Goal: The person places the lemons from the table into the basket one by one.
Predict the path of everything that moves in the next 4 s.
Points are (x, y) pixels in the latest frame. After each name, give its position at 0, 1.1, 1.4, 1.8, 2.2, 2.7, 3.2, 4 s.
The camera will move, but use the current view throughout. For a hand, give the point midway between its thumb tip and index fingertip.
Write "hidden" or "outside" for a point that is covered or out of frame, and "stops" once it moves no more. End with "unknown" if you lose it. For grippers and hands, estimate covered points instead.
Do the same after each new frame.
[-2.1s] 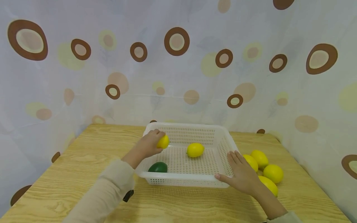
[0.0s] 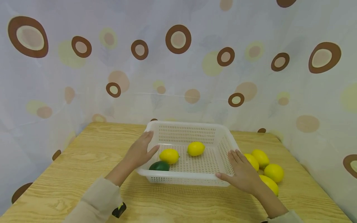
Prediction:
left hand: (161, 138) (165, 149) (166, 152) unknown

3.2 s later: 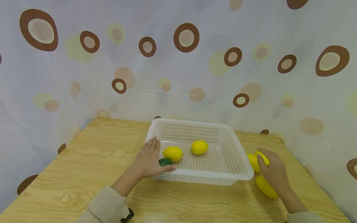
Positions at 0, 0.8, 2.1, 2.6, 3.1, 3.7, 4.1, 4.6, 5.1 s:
yellow lemon: (254, 163) (254, 163) (254, 161) (253, 161) (253, 161) (253, 158) (253, 154) (253, 149) (253, 145)
right hand: (258, 151) (254, 156) (249, 157) (249, 157) (248, 158) (248, 154) (250, 152) (252, 147) (252, 143)

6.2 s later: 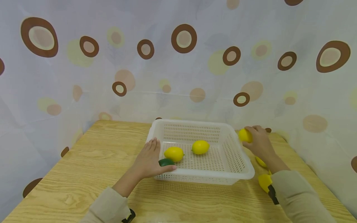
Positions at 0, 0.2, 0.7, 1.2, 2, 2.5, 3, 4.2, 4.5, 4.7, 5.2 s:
yellow lemon: (246, 136) (243, 136) (239, 135) (234, 135) (227, 140) (224, 149) (222, 155) (218, 163) stops
right hand: (246, 134) (244, 133) (239, 133) (234, 133) (227, 139) (223, 148) (222, 153) (236, 139) (240, 138) (244, 138) (251, 142)

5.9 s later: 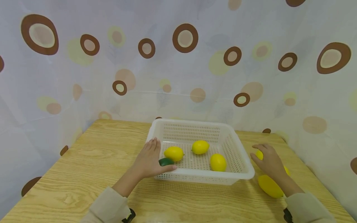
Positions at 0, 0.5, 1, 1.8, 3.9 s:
right hand: (253, 150) (253, 155) (254, 160) (257, 169) (256, 175)

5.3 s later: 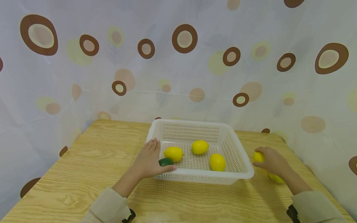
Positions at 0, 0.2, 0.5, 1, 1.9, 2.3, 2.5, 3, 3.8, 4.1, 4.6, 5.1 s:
large oblong yellow fruit: (264, 161) (264, 158) (262, 154) (256, 148) (239, 148) (234, 154) (230, 163) (219, 168) stops
right hand: (255, 156) (256, 153) (254, 148) (247, 142) (232, 142) (227, 146) (226, 149) (229, 146) (239, 144) (244, 145) (248, 146) (252, 148)

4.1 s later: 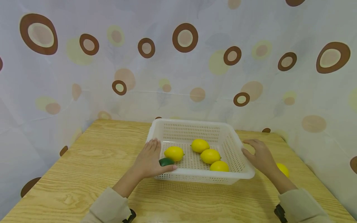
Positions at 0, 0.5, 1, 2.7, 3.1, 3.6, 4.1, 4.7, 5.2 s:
right hand: (244, 145) (249, 146) (253, 148) (267, 157) (271, 160) (274, 163) (276, 165) stops

